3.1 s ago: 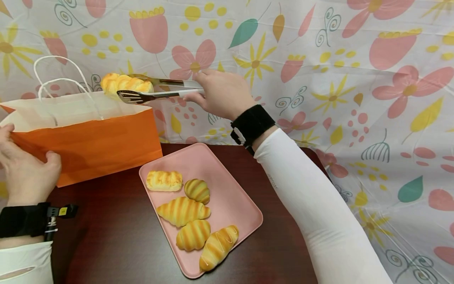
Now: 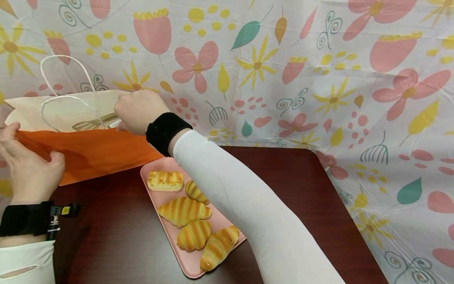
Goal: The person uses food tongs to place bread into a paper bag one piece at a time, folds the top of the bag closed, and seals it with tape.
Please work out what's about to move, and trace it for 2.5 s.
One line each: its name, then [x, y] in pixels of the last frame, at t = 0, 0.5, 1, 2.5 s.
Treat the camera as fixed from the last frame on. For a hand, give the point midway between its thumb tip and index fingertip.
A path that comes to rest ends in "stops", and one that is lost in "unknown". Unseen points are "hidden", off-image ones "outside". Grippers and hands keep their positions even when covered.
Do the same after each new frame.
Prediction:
metal food tongs with white handles: [105, 121] [104, 120] [104, 117] [162, 93]
right hand: [128, 125] [129, 125] [132, 122] [196, 101]

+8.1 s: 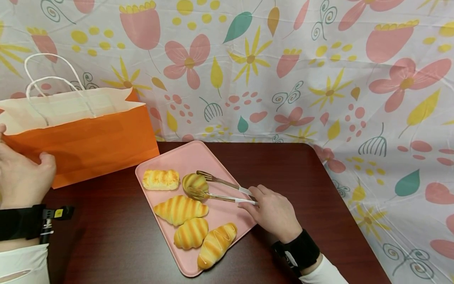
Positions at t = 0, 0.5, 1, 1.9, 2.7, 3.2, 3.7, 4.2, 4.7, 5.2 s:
metal food tongs with white handles: [228, 191] [229, 190] [227, 184] [229, 163] [213, 138] [190, 117] [162, 95] [139, 90] [118, 100] [111, 109]
small round striped bun: [195, 185] [194, 184] [194, 178] [196, 154] [176, 129] [152, 110] [121, 91] [100, 90] [86, 102] [82, 113]
right hand: [251, 201] [251, 199] [252, 193] [256, 172] [243, 149] [225, 127] [196, 103] [172, 98] [149, 104] [137, 111]

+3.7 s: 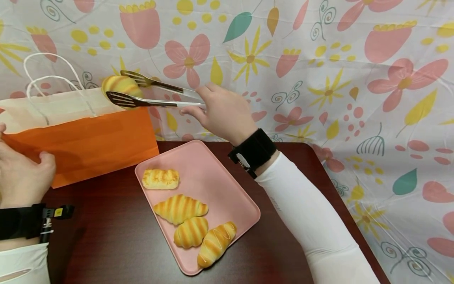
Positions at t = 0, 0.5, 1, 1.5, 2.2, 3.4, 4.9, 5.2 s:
metal food tongs with white handles: [162, 95] [139, 90] [118, 99] [111, 109] [111, 109] [121, 119] [124, 112] [125, 103]
small round striped bun: [121, 90] [101, 89] [86, 102] [82, 112] [84, 113] [107, 124] hidden hidden
right hand: [196, 102] [172, 98] [149, 104] [137, 110] [137, 111] [135, 109] [146, 118] [154, 107]

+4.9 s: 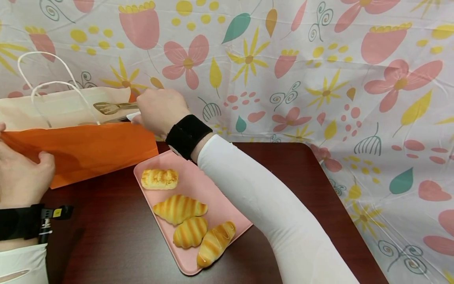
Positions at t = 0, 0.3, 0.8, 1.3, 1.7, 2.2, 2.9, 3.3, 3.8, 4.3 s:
metal food tongs with white handles: [123, 112] [124, 103] [138, 87] [156, 89] [178, 99] [196, 121] [201, 165] [198, 171] [195, 177] [192, 180]
right hand: [146, 118] [153, 107] [173, 95] [188, 93] [208, 108] [224, 130] [224, 170] [221, 175] [218, 180] [215, 184]

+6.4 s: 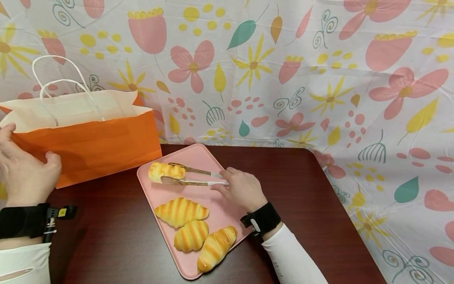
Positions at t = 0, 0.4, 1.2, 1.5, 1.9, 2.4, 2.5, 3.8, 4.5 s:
metal food tongs with white handles: [199, 177] [203, 172] [208, 162] [208, 157] [206, 148] [200, 122] [197, 117] [129, 105] [116, 118]
rectangular yellow bread: [167, 173] [170, 166] [172, 151] [171, 144] [169, 135] [158, 110] [155, 106] [97, 106] [90, 123]
right hand: [222, 182] [227, 179] [234, 171] [234, 166] [236, 156] [232, 131] [229, 126] [162, 106] [139, 117]

